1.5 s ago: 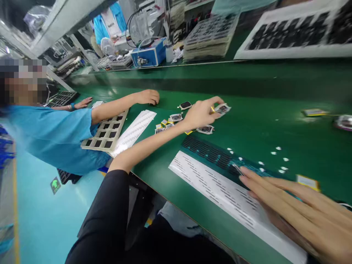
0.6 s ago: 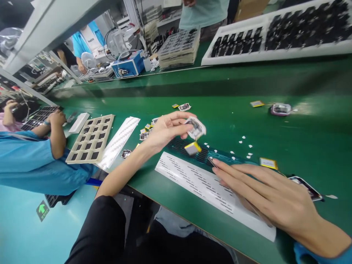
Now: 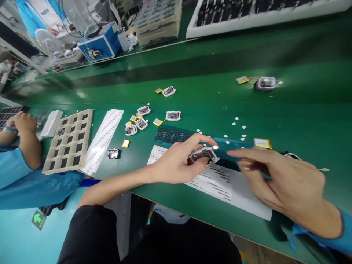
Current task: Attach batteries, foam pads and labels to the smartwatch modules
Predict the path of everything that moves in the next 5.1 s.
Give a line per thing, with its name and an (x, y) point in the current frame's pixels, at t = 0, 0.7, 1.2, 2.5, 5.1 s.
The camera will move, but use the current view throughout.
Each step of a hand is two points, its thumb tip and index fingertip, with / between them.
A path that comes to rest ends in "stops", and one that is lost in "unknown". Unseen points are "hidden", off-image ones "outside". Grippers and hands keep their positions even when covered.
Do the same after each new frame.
white smartwatch module with battery: (202, 155) (207, 159) (210, 161) (207, 158) (215, 149)
metal tweezers: (237, 185) (237, 180) (236, 177) (260, 165) hidden
left hand: (257, 161)/(264, 148) (257, 168)/(267, 159) (262, 167)/(270, 159) (260, 161)/(264, 154) (261, 163)/(265, 161)
right hand: (291, 153)/(276, 154) (270, 164)/(264, 159) (271, 167)/(266, 167) (294, 145)/(287, 127) unknown

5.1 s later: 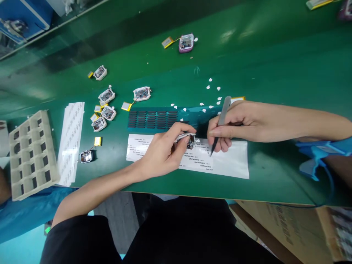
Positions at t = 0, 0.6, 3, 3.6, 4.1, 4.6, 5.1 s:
white smartwatch module with battery: (186, 139) (195, 152) (166, 111) (190, 145) (112, 106) (159, 126) (169, 129)
metal tweezers: hidden (255, 103) (258, 108) (249, 125) (241, 141) (244, 188) (228, 185)
left hand: (238, 139)/(243, 135) (241, 148)/(250, 140) (218, 106)/(213, 102) (231, 134)/(236, 132) (176, 89)/(179, 90) (218, 115)/(203, 122) (222, 122)/(205, 130)

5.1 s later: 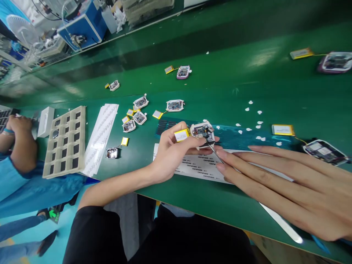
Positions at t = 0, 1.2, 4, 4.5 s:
white smartwatch module with battery: (202, 133) (195, 128) (129, 85) (129, 85)
purple smartwatch module with battery: (183, 72) (183, 72) (208, 166) (212, 152)
metal tweezers: (261, 204) (269, 193) (261, 177) (247, 169)
left hand: (259, 137)/(238, 142) (266, 127)/(248, 129) (275, 148)/(280, 138) (270, 152)/(279, 144)
right hand: (306, 187)/(270, 169) (300, 175)/(278, 164) (292, 147)/(283, 149) (289, 153)/(277, 152)

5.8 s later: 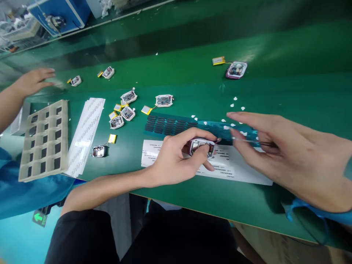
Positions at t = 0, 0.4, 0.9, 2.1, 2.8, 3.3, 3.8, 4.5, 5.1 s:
purple smartwatch module with battery: (200, 147) (202, 149) (203, 152) (204, 153) (217, 156) (209, 154) (206, 151) (228, 159) (228, 155)
metal tweezers: (264, 145) (239, 164) (226, 176) (248, 189) (272, 122) (266, 117) (248, 130) (297, 122) (291, 122)
left hand: (260, 147)/(264, 142) (258, 148)/(263, 142) (260, 155)/(261, 145) (263, 152)/(259, 151) (281, 157)/(270, 149) (267, 165)/(272, 162) (265, 162)/(267, 160) (273, 164)/(276, 153) (272, 162)/(277, 148)
right hand: (284, 132)/(279, 122) (275, 144)/(269, 131) (283, 165)/(268, 147) (276, 174)/(269, 153) (284, 132)/(272, 149) (297, 129)/(295, 150) (293, 145)/(285, 147) (317, 129)/(296, 147) (303, 125)/(285, 145)

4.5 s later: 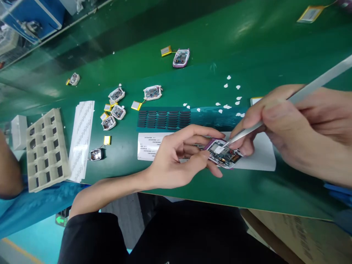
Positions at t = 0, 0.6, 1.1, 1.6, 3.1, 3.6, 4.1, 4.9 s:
purple smartwatch module with battery: (223, 153) (222, 148) (218, 149) (194, 116) (140, 101) (174, 114) (174, 113) (179, 121)
metal tweezers: (289, 102) (283, 104) (284, 109) hidden hidden (274, 170) (262, 178) (259, 180)
left hand: (269, 151)/(272, 139) (267, 149)/(272, 134) (266, 148)/(268, 135) (239, 116)/(236, 109) (201, 93)/(205, 91) (234, 109)/(225, 112) (236, 113)/(228, 112) (241, 121)/(224, 124)
right hand: (311, 107)/(291, 130) (295, 105)/(281, 130) (296, 110)/(283, 134) unknown

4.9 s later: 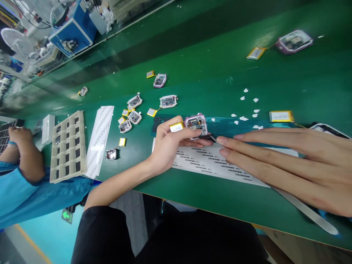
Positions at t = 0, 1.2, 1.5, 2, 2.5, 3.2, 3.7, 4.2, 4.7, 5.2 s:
purple smartwatch module with battery: (196, 125) (194, 116) (198, 72) (128, 91) (133, 94) (122, 89) (196, 140) (205, 146) (208, 149) (208, 152)
metal tweezers: (273, 188) (269, 181) (228, 132) (245, 178) (244, 182) (247, 182) (274, 168) (246, 178) (251, 181) (265, 173)
left hand: (256, 130)/(238, 132) (267, 128)/(246, 115) (236, 99)/(223, 88) (187, 74)/(191, 70) (199, 91)/(192, 86) (189, 75)/(186, 65) (265, 139)/(257, 135) (263, 146)/(273, 142) (259, 149)/(269, 146) (266, 153)/(270, 151)
right hand: (314, 169)/(275, 152) (297, 161)/(276, 149) (257, 152)/(244, 141) (294, 146)/(269, 143) (288, 147)/(267, 148) (287, 150)/(266, 152) (285, 142)/(283, 139) (278, 148)/(265, 134) (287, 154)/(267, 149) (279, 153)/(273, 153)

